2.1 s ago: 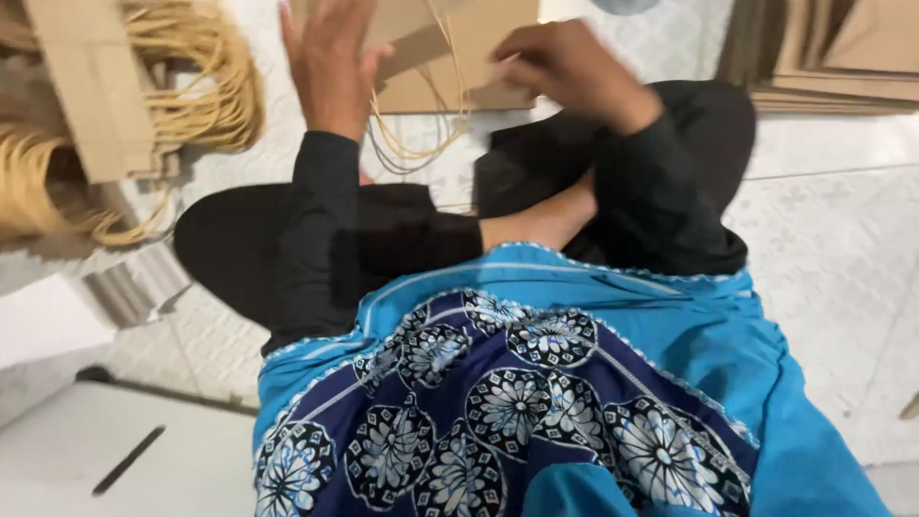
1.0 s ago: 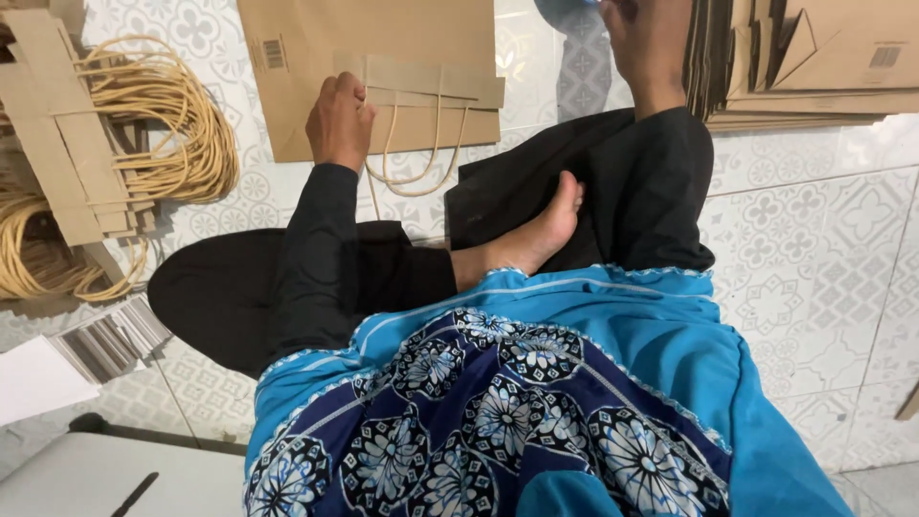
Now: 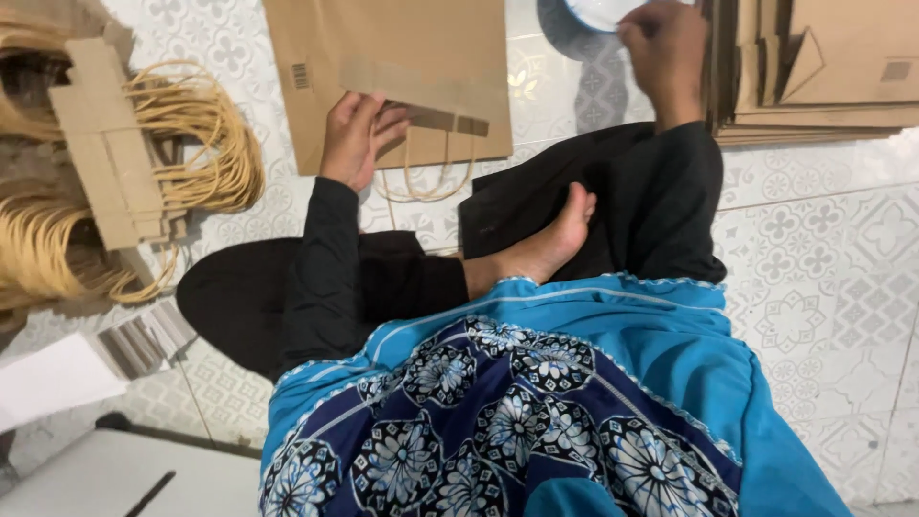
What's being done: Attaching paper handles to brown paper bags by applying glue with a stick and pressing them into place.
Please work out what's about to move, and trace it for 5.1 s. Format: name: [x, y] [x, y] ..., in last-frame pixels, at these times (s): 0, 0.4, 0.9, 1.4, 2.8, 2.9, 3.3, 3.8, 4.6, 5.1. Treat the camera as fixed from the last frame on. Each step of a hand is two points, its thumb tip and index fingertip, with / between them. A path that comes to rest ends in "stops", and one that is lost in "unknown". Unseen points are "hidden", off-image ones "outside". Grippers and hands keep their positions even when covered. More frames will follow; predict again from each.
paper handle with twisted cord loop: [414, 86] [390, 73] [401, 89] [400, 89] [405, 86] [406, 86] [395, 82] [402, 86] [401, 88] [423, 91]
thin glue applicator stick with blue tip: [600, 24] [575, 39] [417, 127] [458, 80] [463, 80] [484, 69] [494, 69] [441, 100] [618, 14] [600, 31]
left hand: [377, 99]/[377, 106] [362, 113]/[359, 96] [371, 130]/[373, 88] [374, 134]/[371, 88] [373, 136]/[371, 93] [374, 137]/[372, 93] [358, 135]/[352, 92] [367, 137]/[371, 94] [361, 131]/[383, 119] [379, 130]/[394, 131]
right hand: [628, 27]/[623, 19] [596, 58]/[595, 60] [450, 155]/[446, 138] [484, 114]/[480, 100] [489, 116]/[485, 102] [505, 104]/[502, 91] [512, 120]/[511, 100] [469, 127]/[466, 113] [615, 36]/[620, 23] [498, 102]/[527, 28]

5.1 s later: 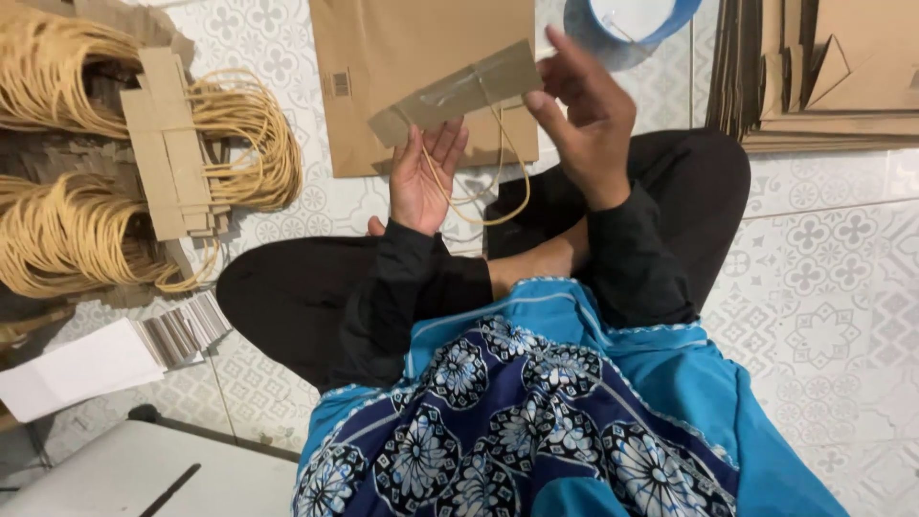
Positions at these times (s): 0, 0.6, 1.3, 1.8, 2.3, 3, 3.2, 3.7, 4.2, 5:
paper handle with twisted cord loop: [452, 95] [457, 96] [439, 87] [435, 87] [434, 87] [423, 85] [425, 83] [420, 82] stops
thin glue applicator stick with blue tip: [617, 29] [617, 29] [628, 36] [632, 29] [618, 45] [493, 124] [462, 113] [499, 71] [500, 74] [519, 49]
left hand: [410, 132]/[424, 133] [413, 134]/[423, 139] [401, 133]/[418, 106] [401, 130]/[420, 111] [405, 131]/[424, 125] [385, 128]/[413, 113] [390, 131]/[413, 115] [385, 130]/[408, 120] [387, 133]/[410, 124] [388, 136]/[398, 109]
right hand: [523, 103]/[552, 33] [529, 92]/[543, 83] [644, 50]/[646, 48] [652, 41]/[651, 39] [645, 57]/[642, 50] [521, 117]/[521, 103] [503, 131]/[502, 116] [536, 102]/[534, 85] [531, 109]/[529, 94] [541, 101]/[541, 88]

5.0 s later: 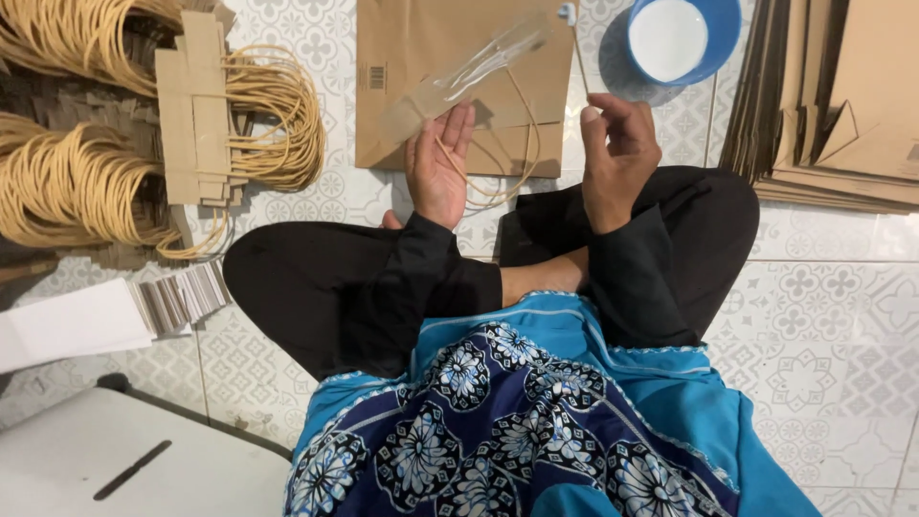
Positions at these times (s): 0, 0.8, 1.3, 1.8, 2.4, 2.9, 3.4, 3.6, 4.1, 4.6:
paper handle with twisted cord loop: [467, 79] [486, 74] [484, 74] [487, 82] [492, 79] [495, 81] [490, 80] [489, 81] [487, 83] [493, 76]
thin glue applicator stick with blue tip: [580, 60] [463, 135] [497, 113] [516, 101] [503, 108] [487, 129] [460, 141] [507, 105] [505, 111] [484, 133]
left hand: [429, 126]/[442, 101] [463, 132]/[473, 112] [464, 136]/[469, 100] [467, 136]/[472, 100] [470, 135]/[480, 105] [469, 139]/[477, 114] [472, 137]/[476, 101] [471, 135]/[478, 102] [470, 137]/[473, 100] [467, 139]/[484, 118]
right hand: [586, 114]/[589, 101] [497, 164]/[493, 153] [521, 158]/[520, 145] [538, 144]/[540, 132] [531, 147]/[531, 134] [512, 156]/[515, 145] [500, 169]/[498, 156] [535, 142]/[533, 132] [537, 146]/[533, 137] [521, 159]/[516, 145]

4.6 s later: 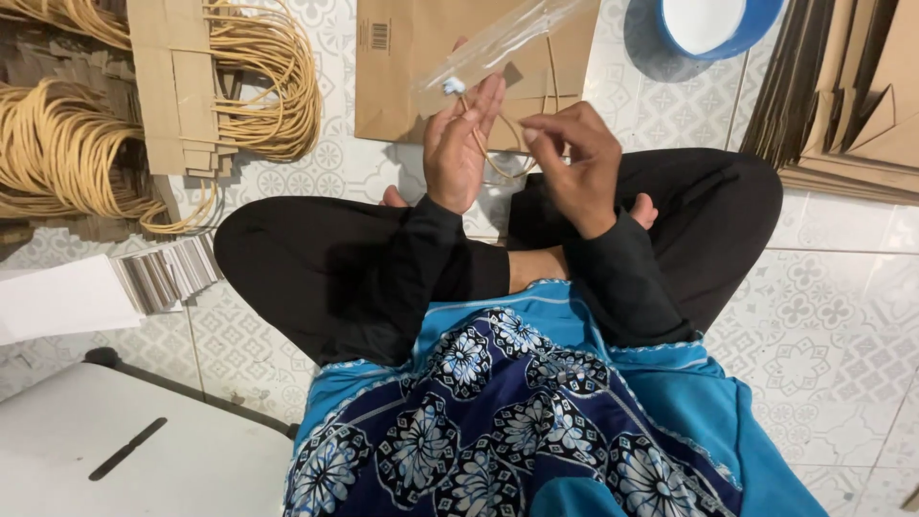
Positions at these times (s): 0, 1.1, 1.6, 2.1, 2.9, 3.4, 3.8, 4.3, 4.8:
paper handle with twisted cord loop: [503, 46] [483, 44] [483, 44] [486, 44] [486, 45] [500, 46] stops
thin glue applicator stick with blue tip: [491, 111] [591, 51] [581, 47] [615, 37] [537, 90] [520, 87] [511, 93] [509, 101] [518, 91]
left hand: [472, 115]/[490, 93] [458, 115]/[452, 54] [456, 114]/[456, 61] [457, 116]/[455, 58] [467, 115]/[461, 58] [487, 117]/[467, 46] [488, 117]/[469, 48] [488, 115]/[484, 60] [487, 120]/[474, 54]
right hand: [530, 139]/[526, 124] [609, 102]/[607, 89] [602, 99]/[604, 85] [628, 93]/[629, 79] [563, 127]/[564, 121] [552, 129]/[556, 116] [545, 134]/[546, 121] [542, 137]/[542, 123] [549, 132]/[549, 121]

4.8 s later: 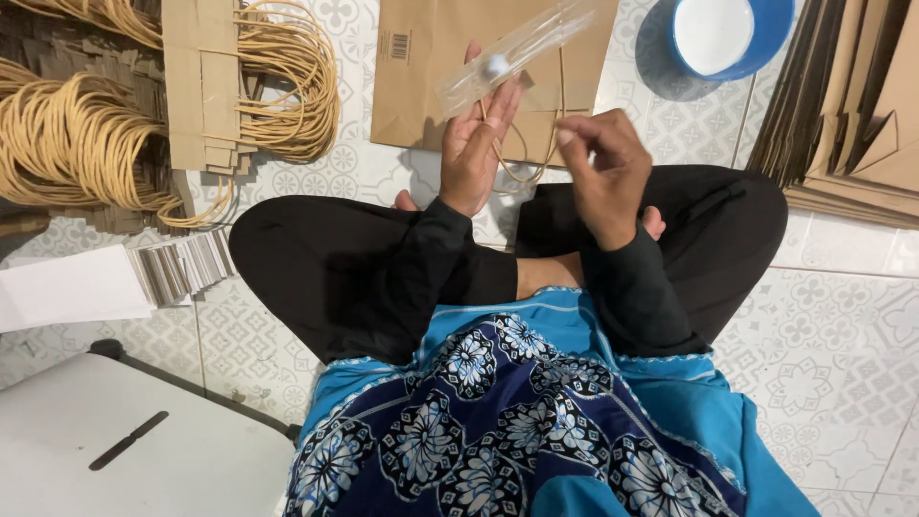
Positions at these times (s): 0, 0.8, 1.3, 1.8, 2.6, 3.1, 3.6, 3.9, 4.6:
thin glue applicator stick with blue tip: [531, 98] [532, 95] [500, 128] [507, 125] [535, 105] [600, 63] [640, 42] [575, 71] [549, 82]
left hand: [500, 125]/[490, 61] [493, 126]/[494, 73] [502, 127]/[475, 50] [493, 118]/[465, 49] [491, 123]/[467, 50] [486, 123]/[468, 52] [480, 124]/[479, 67] stops
right hand: [560, 138]/[560, 127] [563, 132]/[561, 120] [540, 155]/[539, 144] [545, 156]/[546, 142] [565, 141]/[563, 126] [620, 107]/[617, 94] [643, 91]/[641, 79] [585, 124]/[589, 105] [554, 132]/[555, 117]

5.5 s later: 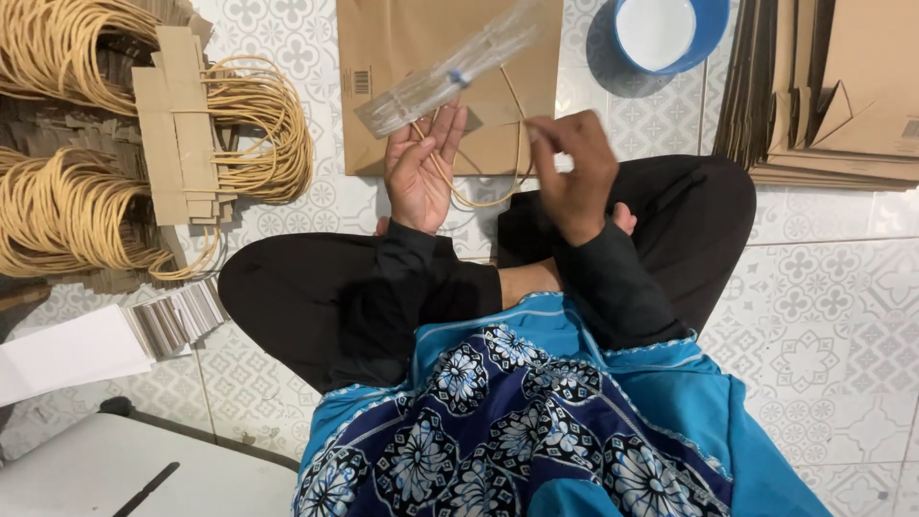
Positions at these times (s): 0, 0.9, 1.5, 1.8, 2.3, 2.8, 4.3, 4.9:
paper handle with twisted cord loop: [451, 73] [452, 72] [453, 77] [458, 76] [468, 77] [468, 79] [714, 44] hidden
thin glue applicator stick with blue tip: [495, 105] [486, 119] [670, 37] [638, 59] stops
left hand: [436, 145]/[421, 89] [437, 144]/[421, 84] [439, 140]/[425, 87] [444, 138]/[436, 94] [460, 142]/[442, 78] [456, 138]/[456, 102] [426, 112]/[452, 153] [433, 122]/[453, 156]
right hand: [533, 138]/[530, 122] [529, 156]/[523, 140] [669, 66]/[681, 48] [642, 58]/[656, 55] [465, 142]/[468, 100] [463, 153]/[450, 117] [751, 62]/[728, 47] [767, 31]/outside

